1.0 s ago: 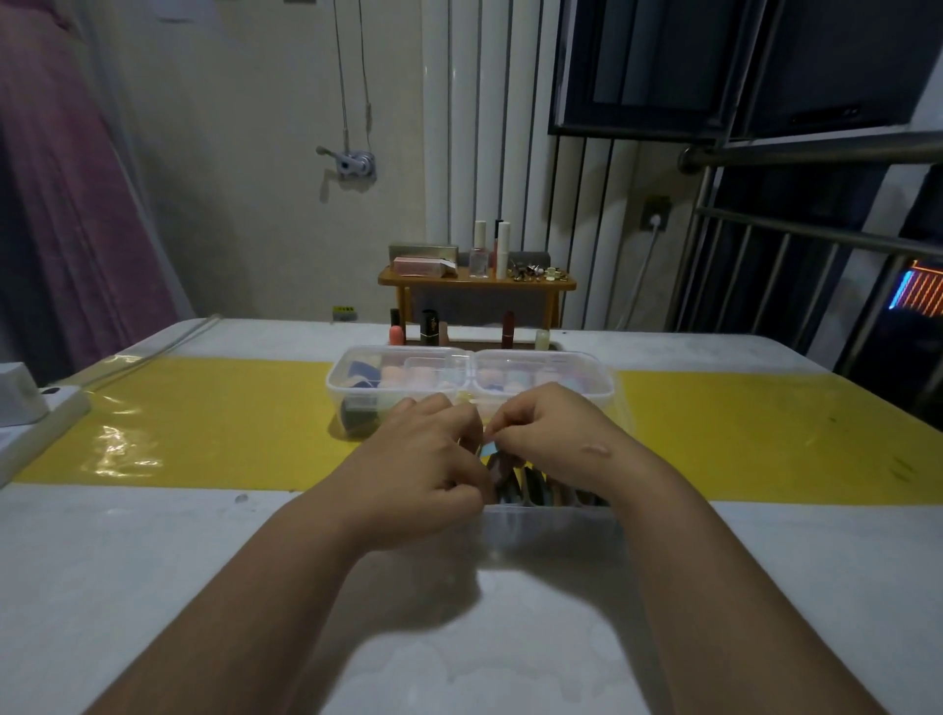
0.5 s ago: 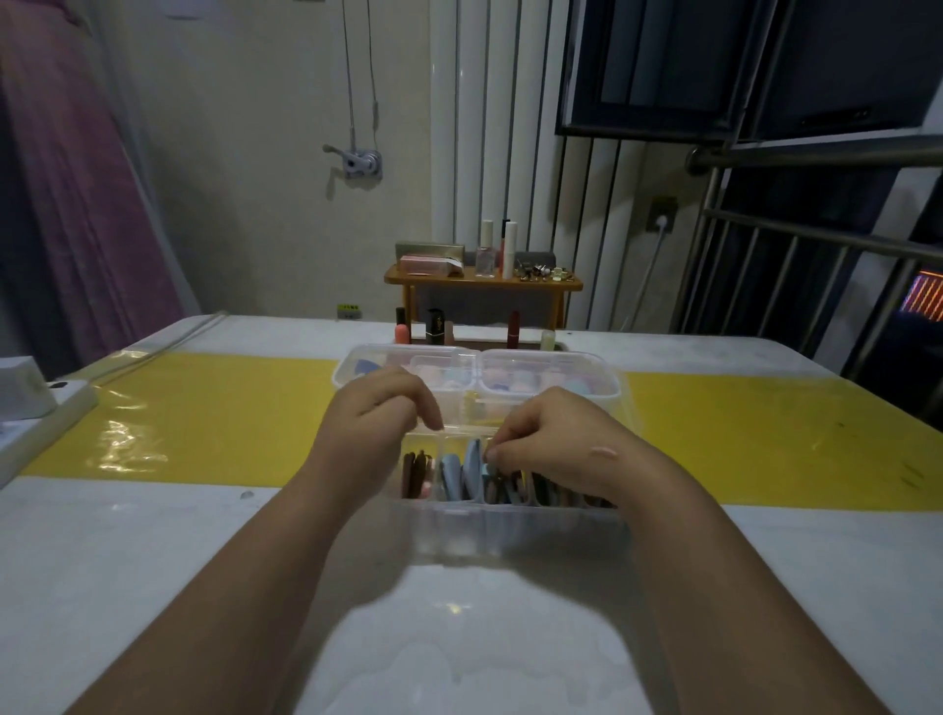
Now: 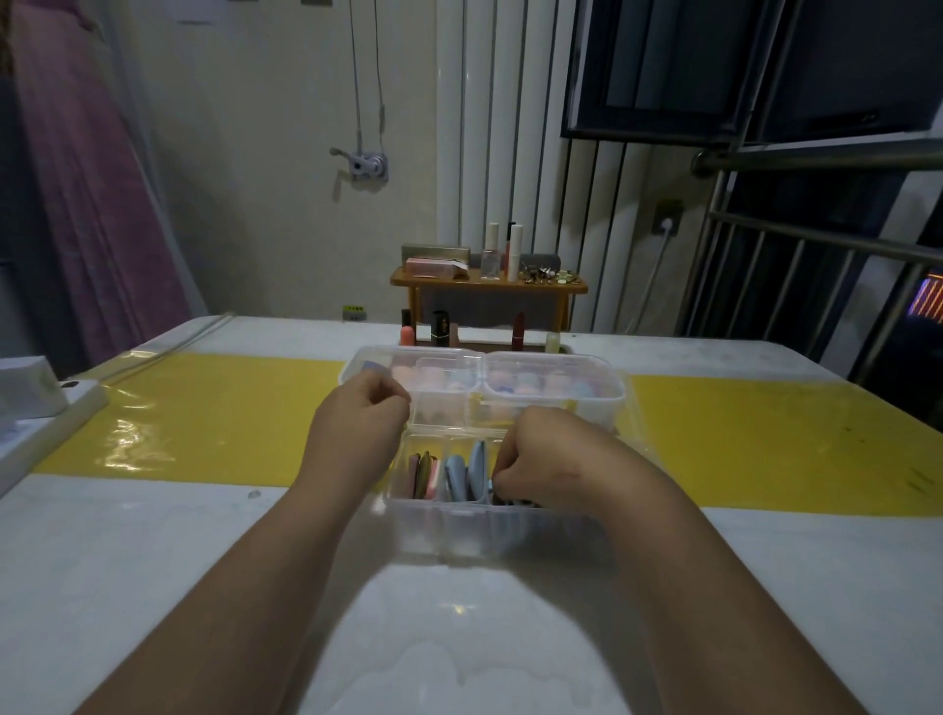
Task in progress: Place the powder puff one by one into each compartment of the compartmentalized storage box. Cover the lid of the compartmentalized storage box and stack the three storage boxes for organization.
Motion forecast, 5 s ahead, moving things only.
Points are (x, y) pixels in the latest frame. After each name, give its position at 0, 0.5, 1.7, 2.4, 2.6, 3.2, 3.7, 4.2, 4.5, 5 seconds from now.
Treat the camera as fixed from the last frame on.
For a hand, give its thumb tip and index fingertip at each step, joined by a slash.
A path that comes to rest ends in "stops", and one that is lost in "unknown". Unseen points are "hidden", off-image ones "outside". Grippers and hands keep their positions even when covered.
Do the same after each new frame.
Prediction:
clear compartment box with yellow handle: (504, 513) (505, 506) (480, 490) (466, 477) (459, 471) (462, 466) (459, 465) (462, 391) (469, 342) (480, 348)
left hand: (397, 404)/(415, 403) (412, 421)/(404, 398) (378, 398)/(381, 372) (328, 321)/(358, 339) (281, 319)/(337, 357) (361, 448)/(392, 399) (397, 507)/(399, 398) (380, 423)/(363, 315) (393, 358)/(366, 327) (423, 366)/(366, 314)
right hand: (496, 477)/(495, 486) (502, 439)/(483, 444) (526, 384)/(523, 388) (586, 327)/(583, 323) (610, 325)/(573, 349) (519, 455)/(510, 409) (508, 505)/(517, 411) (534, 418)/(544, 330) (556, 361)/(594, 303) (550, 399)/(600, 315)

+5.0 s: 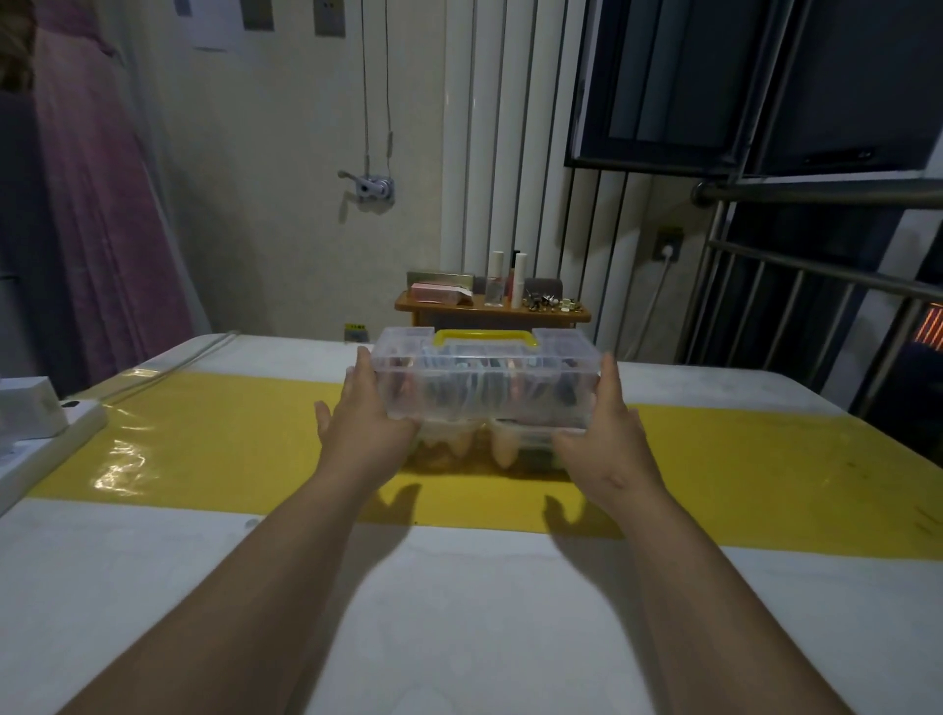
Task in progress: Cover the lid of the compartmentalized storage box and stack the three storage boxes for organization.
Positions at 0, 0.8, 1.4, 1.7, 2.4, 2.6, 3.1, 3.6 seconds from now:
clear compartment box with yellow handle: (485, 377) (486, 374) (486, 374) (487, 375) (563, 379) (596, 380) (663, 384) (666, 384)
clear tub of pink and blue makeup sponges: (433, 441) (433, 441) (423, 432) (426, 435) (497, 438) (530, 437) (595, 434) (590, 434)
clear tub of pastel and dark makeup sponges: (538, 444) (538, 444) (547, 440) (548, 441) (620, 448) (652, 450) (718, 452) (722, 452)
left hand: (427, 395)/(371, 342) (433, 413)/(359, 339) (417, 445)/(392, 384) (413, 443)/(388, 390) (486, 443)/(460, 394) (522, 442)/(494, 391) (592, 441)/(559, 390) (589, 453)/(548, 381)
right hand: (554, 431)/(604, 348) (560, 445)/(606, 354) (552, 456)/(577, 404) (557, 450)/(585, 403) (631, 459)/(655, 415) (664, 462)/(686, 420) (736, 463)/(760, 419) (744, 473)/(784, 411)

